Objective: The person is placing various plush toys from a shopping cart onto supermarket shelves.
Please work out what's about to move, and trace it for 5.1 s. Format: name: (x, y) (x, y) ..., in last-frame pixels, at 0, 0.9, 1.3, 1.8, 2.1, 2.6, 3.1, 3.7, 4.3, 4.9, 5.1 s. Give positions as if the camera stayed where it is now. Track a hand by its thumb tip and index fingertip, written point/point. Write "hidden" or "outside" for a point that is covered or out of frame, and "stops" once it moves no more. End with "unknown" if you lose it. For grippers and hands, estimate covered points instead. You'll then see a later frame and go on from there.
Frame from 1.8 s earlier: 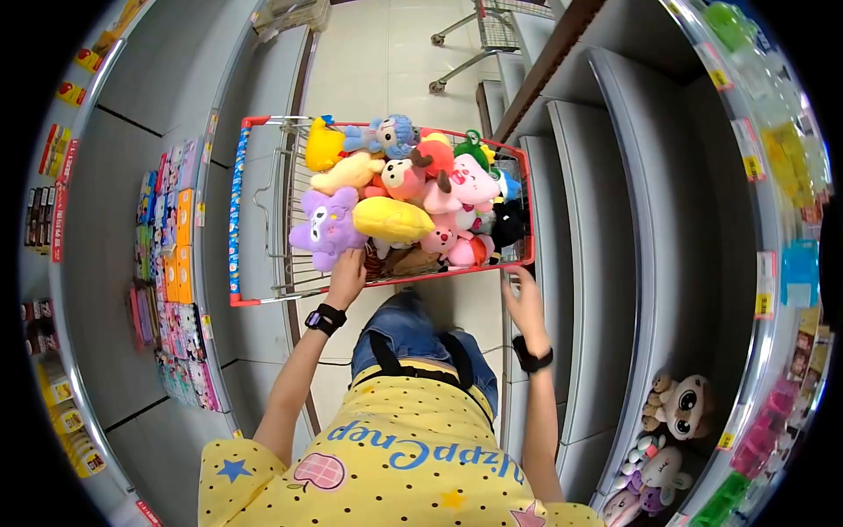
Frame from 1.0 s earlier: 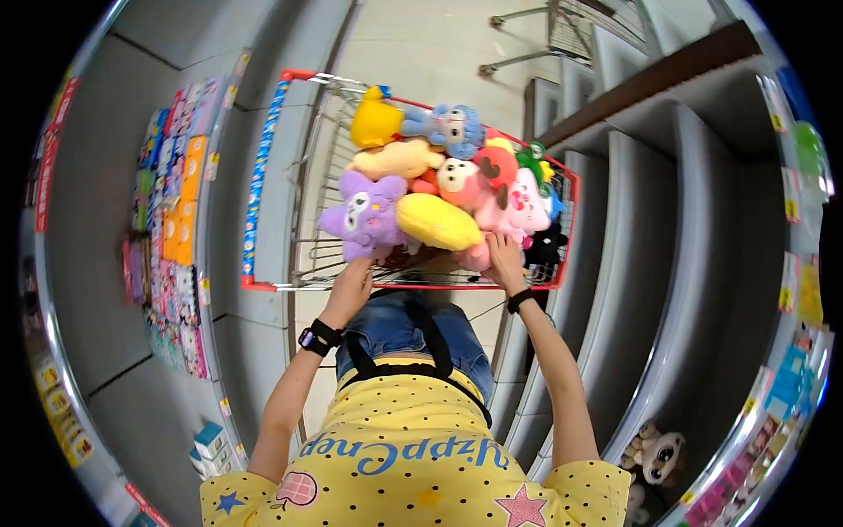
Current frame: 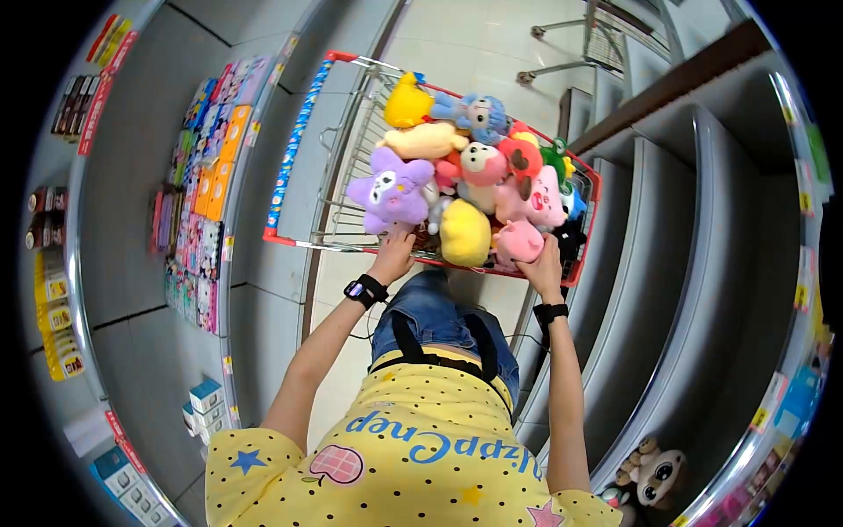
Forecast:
white bunny plush in pink dress: (435, 211) (435, 211) (435, 211) (418, 203) (392, 216) (524, 254) (684, 407) (687, 412) (694, 429) stops
pink beaver plush: (519, 242) (512, 215) (496, 217) stops
purple star-shaped plush: (391, 191) (402, 211) (378, 224) stops
yellow oval plush: (465, 233) (465, 233) (457, 227) (456, 219) (452, 242) (452, 242) (452, 242) (452, 242) (452, 242) (434, 223) (431, 220)
left hand: (411, 253)/(414, 232) (391, 214)/(382, 204) (386, 184)/(377, 181) (413, 181)/(404, 172) (375, 198)/(388, 171) (408, 161)/(415, 159) (411, 188)/(408, 191) (424, 200)/(417, 191) (424, 200)/(418, 190) (425, 215)/(416, 182) (422, 213)/(415, 180)
right hand: (518, 255)/(540, 233) (484, 212)/(496, 190) (452, 216)/(456, 202) (469, 228)/(473, 215) (434, 199)/(437, 163) (530, 291)/(562, 244) (701, 416)/(705, 429) (695, 411)/(696, 434) (677, 426)/(677, 455) (506, 274)/(518, 277) (501, 254)/(498, 255)

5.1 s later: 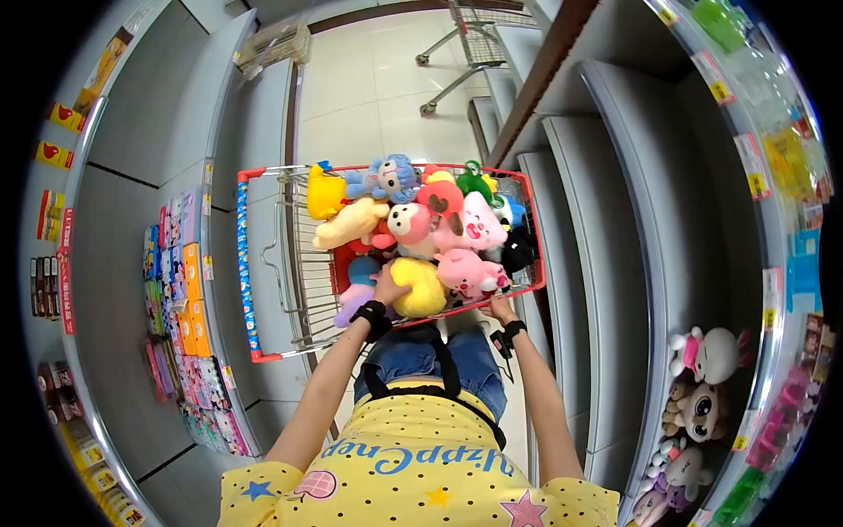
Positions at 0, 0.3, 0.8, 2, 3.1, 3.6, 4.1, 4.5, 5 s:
pink monkey plush in orange shirt: (402, 224) (402, 224) (396, 215) (614, 203) (726, 320) (745, 311) (730, 301) (733, 314) (734, 318)
tan bear plush: (349, 224) (349, 224) (349, 224) (370, 220) (373, 243) (374, 238) (381, 230) stops
left hand: (406, 283)/(390, 256) (400, 268)/(380, 253) (386, 234)/(378, 228) (391, 236)/(400, 235) (405, 264)/(405, 269) (406, 258)/(405, 263) (400, 270)/(400, 263) (420, 232)/(420, 218) (727, 293)/(729, 277)
right hand: (486, 288)/(484, 289) (481, 280)/(479, 277) (484, 273)/(478, 274) (592, 229)/(616, 214) (715, 335)/(723, 335) (749, 311)/(777, 331) (727, 308)/(756, 306) (720, 331)/(738, 326) (718, 339)/(735, 334)

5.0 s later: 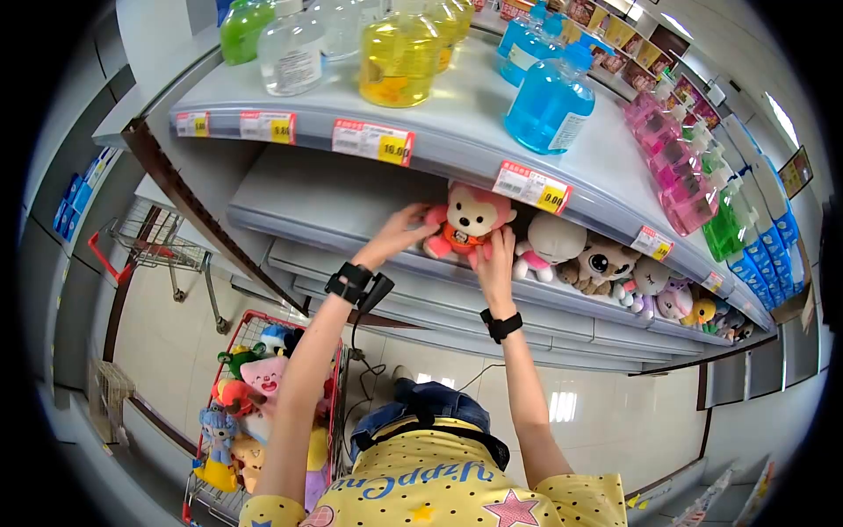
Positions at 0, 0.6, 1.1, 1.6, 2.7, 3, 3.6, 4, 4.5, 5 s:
pink monkey plush in orange shirt: (468, 223) (478, 231) (474, 230) (480, 227) (486, 229) (483, 227) (482, 220) stops
left hand: (433, 224)/(428, 203) (457, 221)/(455, 204) (459, 220)/(454, 200) (458, 215)/(456, 193) (461, 222)/(461, 199) (462, 219)/(459, 194) (422, 229)/(418, 203) (305, 339)/(302, 330) (290, 413)/(289, 410) (281, 422)/(276, 417)
right hand: (480, 244)/(489, 223) (496, 253)/(509, 237) (502, 274)/(510, 261) (491, 266)/(500, 248) (500, 262)/(509, 248) (505, 257)/(513, 244) (482, 276)/(485, 262) (364, 339)/(358, 331) (280, 498)/(287, 490) (279, 379)/(278, 373)

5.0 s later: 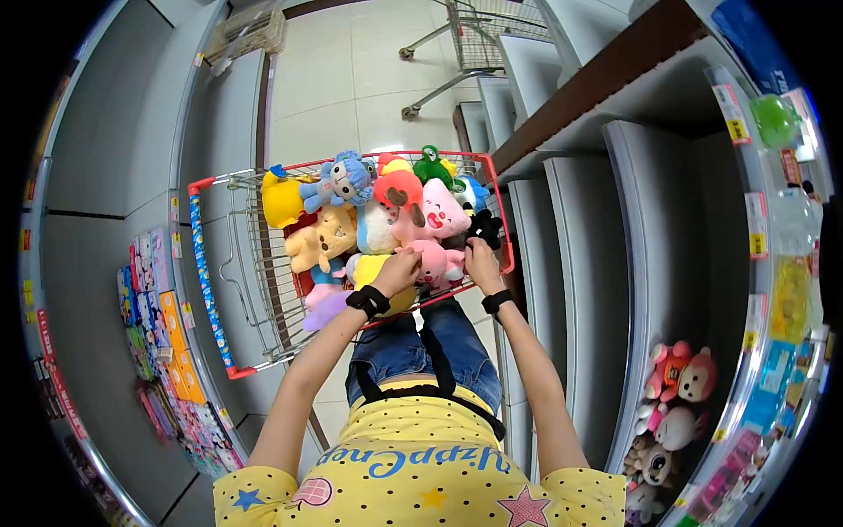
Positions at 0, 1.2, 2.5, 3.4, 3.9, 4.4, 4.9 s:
red plush with brown antlers: (398, 190) (400, 184) (712, 296) (705, 279) (696, 280) (685, 143) (660, 98)
pink beaver plush: (433, 263) (390, 267) (380, 277) (383, 267) (384, 270) (389, 274) (391, 271)
flat pink smiling plush: (441, 212) (409, 222) (452, 246) stops
left hand: (419, 264)/(419, 255) (391, 275)/(369, 252) (385, 277)/(371, 254) (385, 268)/(371, 246) (390, 276)/(373, 246) stops
right hand: (466, 242)/(468, 237) (401, 188)/(422, 166) (731, 302)/(744, 289) (735, 281)/(742, 276) (719, 283)/(731, 256) (711, 143)/(723, 118) (699, 87)/(707, 86)

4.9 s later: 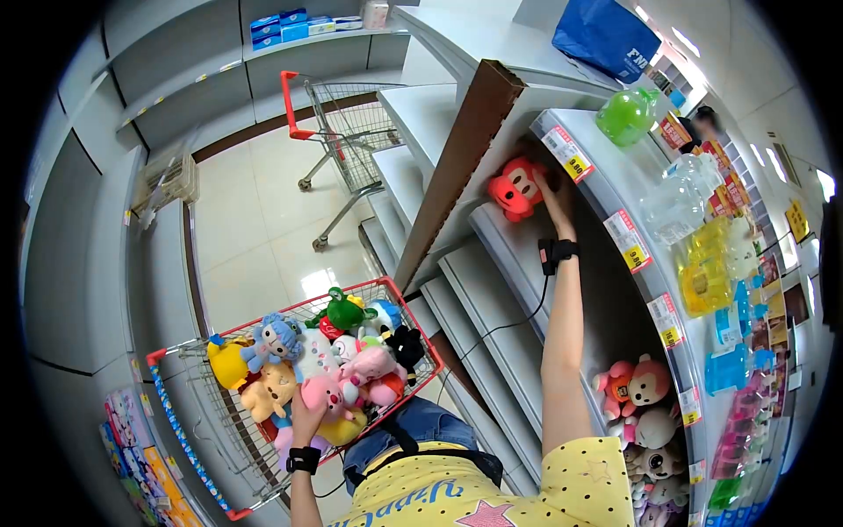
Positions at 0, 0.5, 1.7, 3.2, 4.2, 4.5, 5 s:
green and white bunny plush with glasses: (345, 349) (345, 349) (345, 349) (561, 272) (566, 240) stops
pink beaver plush: (325, 393) (328, 377) (272, 441) (273, 437) (272, 433) stops
left hand: (325, 400)/(305, 378) (326, 396)/(304, 374) (268, 450)/(249, 443) (278, 448)/(254, 441) stops
right hand: (535, 169)/(550, 159) (539, 205)/(558, 196) (364, 350)/(363, 341) (547, 273)/(549, 263) (554, 246)/(570, 237) (553, 244)/(568, 231) (556, 240)/(572, 229)

